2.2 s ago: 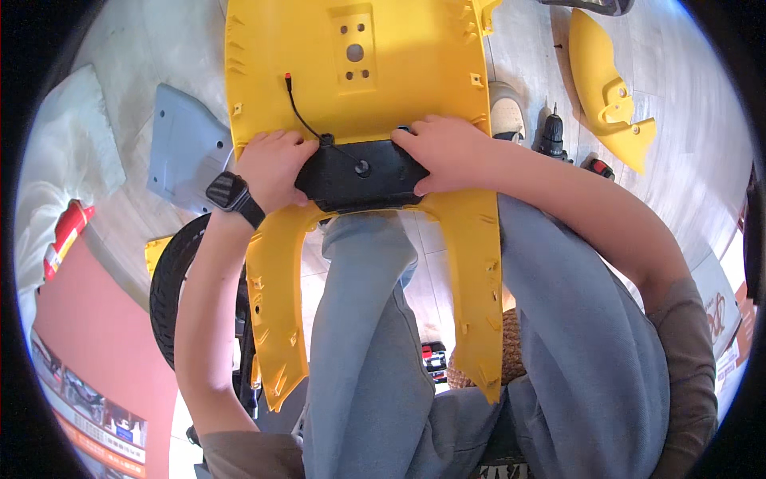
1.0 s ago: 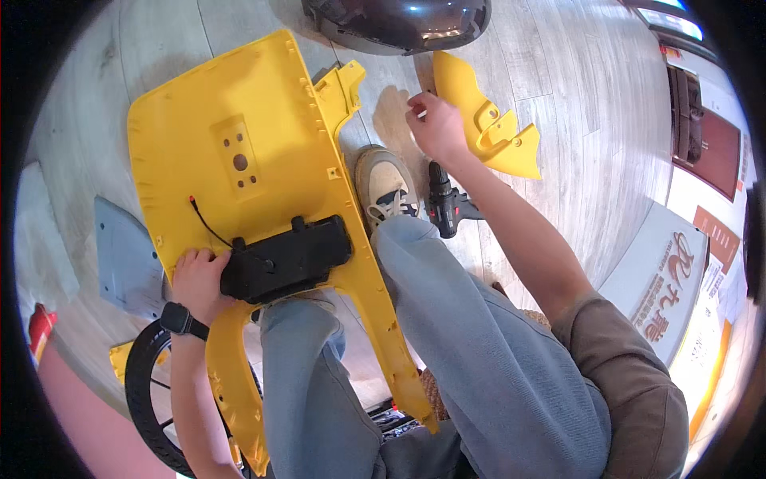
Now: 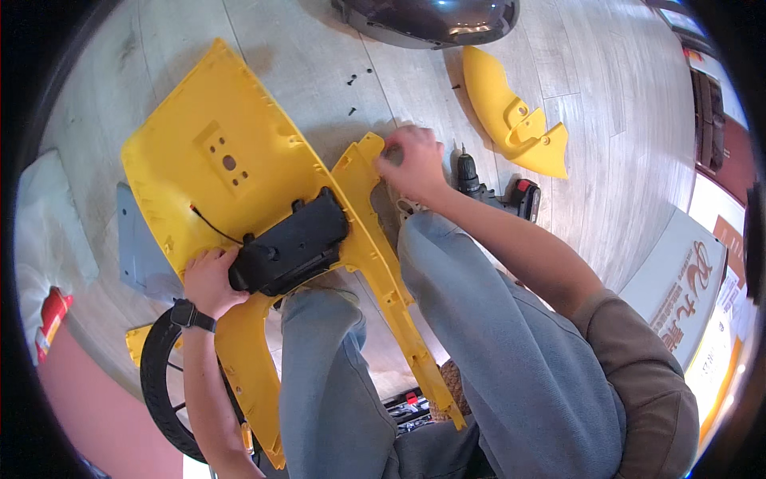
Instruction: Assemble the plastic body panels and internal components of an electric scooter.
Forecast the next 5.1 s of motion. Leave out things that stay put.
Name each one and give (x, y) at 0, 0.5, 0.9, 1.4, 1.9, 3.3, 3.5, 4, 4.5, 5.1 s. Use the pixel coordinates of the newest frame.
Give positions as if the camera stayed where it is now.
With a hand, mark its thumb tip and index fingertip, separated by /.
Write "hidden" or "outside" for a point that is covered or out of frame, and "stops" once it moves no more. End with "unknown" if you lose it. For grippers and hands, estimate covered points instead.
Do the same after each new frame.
large yellow front body panel: (257, 210) (265, 205) (258, 203) (233, 223) stops
long curved yellow side panel: (363, 198) (386, 286) stops
small black screw: (352, 111) (339, 103) (353, 80) (306, 199) (286, 201) (305, 195) (328, 173) hidden hidden hidden
small black screw: (351, 81) (351, 81) (351, 81) (351, 81) (351, 81) (359, 77) (378, 97) (375, 134) (374, 122) (374, 107)
small black screw: (354, 77) (354, 77) (354, 77) (354, 77) (354, 77) (354, 77) (354, 77) (354, 77) (364, 79) (331, 65)
left hand: (241, 294)/(234, 251) (246, 295)/(239, 249) (259, 269)/(248, 231) (317, 213)/(302, 175) (285, 206)/(287, 178) (309, 202)/(303, 190) (333, 180)/(319, 165) (352, 169)/(336, 147) (333, 172)/(325, 157) (267, 157)/(258, 139)
right hand: (382, 160)/(389, 150) (352, 112)/(342, 105) (359, 87)/(355, 75) (307, 178)/(312, 167) (379, 150)/(377, 148) (358, 85)/(354, 73) (375, 90)/(376, 89) (376, 127)/(372, 125) (366, 77)/(369, 68) (332, 67)/(333, 67)

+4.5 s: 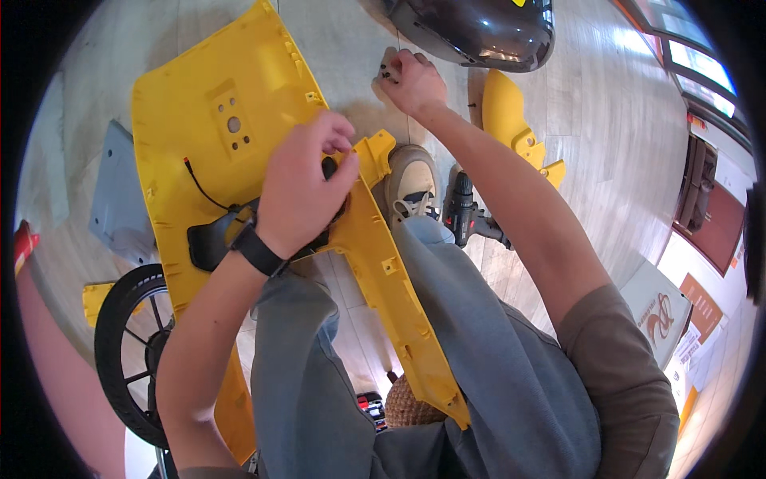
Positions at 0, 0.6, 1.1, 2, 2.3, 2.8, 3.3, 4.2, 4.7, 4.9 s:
large yellow front body panel: (249, 174) (249, 174) (249, 174) (249, 174) (249, 174) (249, 174) (249, 174) (217, 258) (228, 241) (227, 242)
black headlight unit with cable: (221, 239) (221, 239) (221, 239) (221, 239) (221, 239) (221, 239) (221, 239) (245, 266) stops
black cordless drill: (467, 213) (467, 213) (467, 213) (472, 208) (477, 207) (521, 210) (481, 188) (398, 269) (395, 266) (387, 272)
small black screw: (395, 117) (400, 102) stops
small black screw: (385, 75) (366, 51) (406, 103) (283, 157) (287, 162) hidden hidden (286, 272) (312, 260) (313, 259)
left hand: (350, 154)/(347, 136) (287, 121)/(280, 101) (418, 121)/(405, 91) (282, 160)/(282, 151) (287, 165)/(287, 156) (323, 193)/(315, 193) (285, 236)/(283, 235) (291, 265)/(285, 260) (318, 254)/(316, 249) (320, 254)/(318, 249)
right hand: (389, 74)/(393, 66) (374, 52)/(372, 52) (434, 92)/(411, 95) (474, 241)/(487, 209) (478, 232)/(485, 200) (503, 232)/(516, 209) (466, 238)/(460, 216) (405, 289)/(389, 254) (408, 284)/(399, 252) (400, 289)/(395, 257)

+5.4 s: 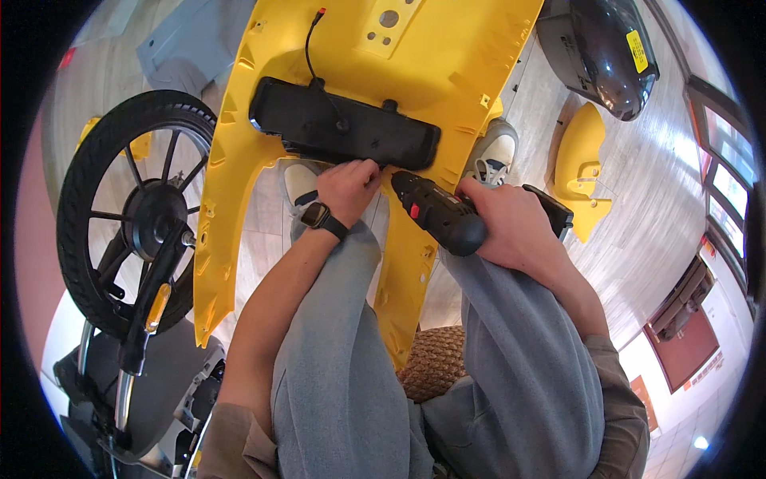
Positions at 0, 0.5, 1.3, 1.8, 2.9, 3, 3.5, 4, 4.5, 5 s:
black cordless drill: (445, 214) (428, 219) (423, 219) (425, 219) (422, 216) (421, 214) (423, 215) (424, 211) (431, 209) (432, 209)
left hand: (379, 176)/(374, 175) (375, 173)/(365, 174) (372, 172)/(369, 172) (375, 172)/(365, 174) (369, 172)/(366, 174) (369, 172)/(365, 174) (347, 176)/(347, 164) (352, 178)/(355, 162) (359, 194)/(381, 165) (358, 195)/(380, 163)
right hand: (462, 227)/(467, 201) (450, 217)/(449, 200) (446, 212)/(445, 199) (449, 219)/(447, 199) (444, 219)/(445, 200) (438, 225)/(445, 199) (445, 224)/(444, 202) (440, 222)/(446, 197) stops

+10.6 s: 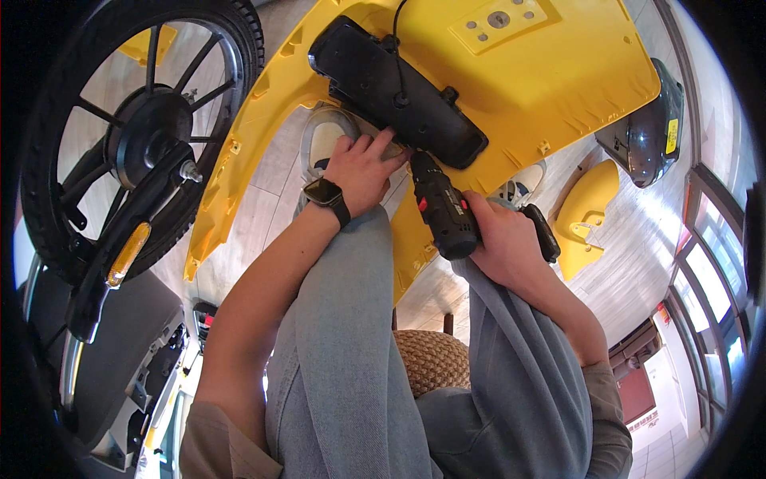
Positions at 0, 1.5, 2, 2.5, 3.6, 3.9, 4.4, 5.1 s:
large yellow front body panel: (433, 57) (435, 58) (434, 58) (432, 57) (433, 57) (416, 61) (393, 45) (410, 55)
black headlight unit with cable: (396, 93) (399, 93) (397, 93) (396, 92) (395, 94) (379, 99) (356, 93) (374, 97)
black cordless drill: (446, 208) (448, 205) (445, 204) (444, 203) (483, 229) (576, 249) (546, 229) (529, 221)
left hand: (382, 177)/(408, 154) (382, 177)/(390, 168) (382, 179)/(385, 172) (382, 177)/(384, 170) (380, 178)/(386, 166) (369, 174)/(381, 145) (360, 167)/(363, 135) (377, 169)/(377, 156)
right hand: (469, 234)/(471, 202) (467, 229)/(476, 205) (464, 228)/(477, 207) (466, 228)/(477, 204) (488, 253)/(498, 214) (542, 256)/(558, 235) (513, 235)/(540, 226) (501, 239)/(532, 220)

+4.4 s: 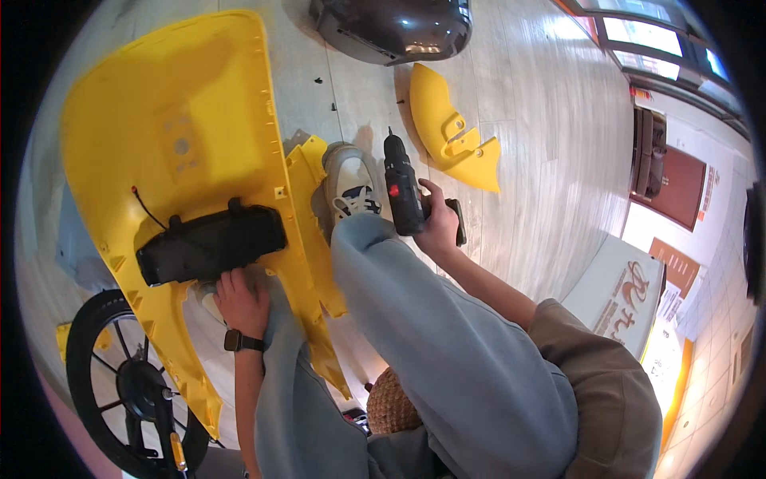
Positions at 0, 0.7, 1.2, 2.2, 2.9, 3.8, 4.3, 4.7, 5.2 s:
black cordless drill: (409, 194) (409, 189) (388, 196) stops
small black screw: (318, 80) (318, 80) (324, 79) (220, 258) (210, 209) (233, 205) stops
left hand: (258, 286)/(239, 267) (260, 284)/(253, 275) (239, 227)/(236, 222) (228, 239)/(247, 223) (227, 247)/(218, 238) (241, 255)/(232, 247) (243, 259)/(234, 251) stops
right hand: (409, 213)/(422, 183) (418, 215)/(425, 174) (338, 101)/(334, 81) (258, 254)/(237, 249) (245, 196)/(239, 192) (250, 188)/(254, 188) (252, 191)/(253, 191) (252, 187)/(253, 189) (249, 184)/(251, 180)

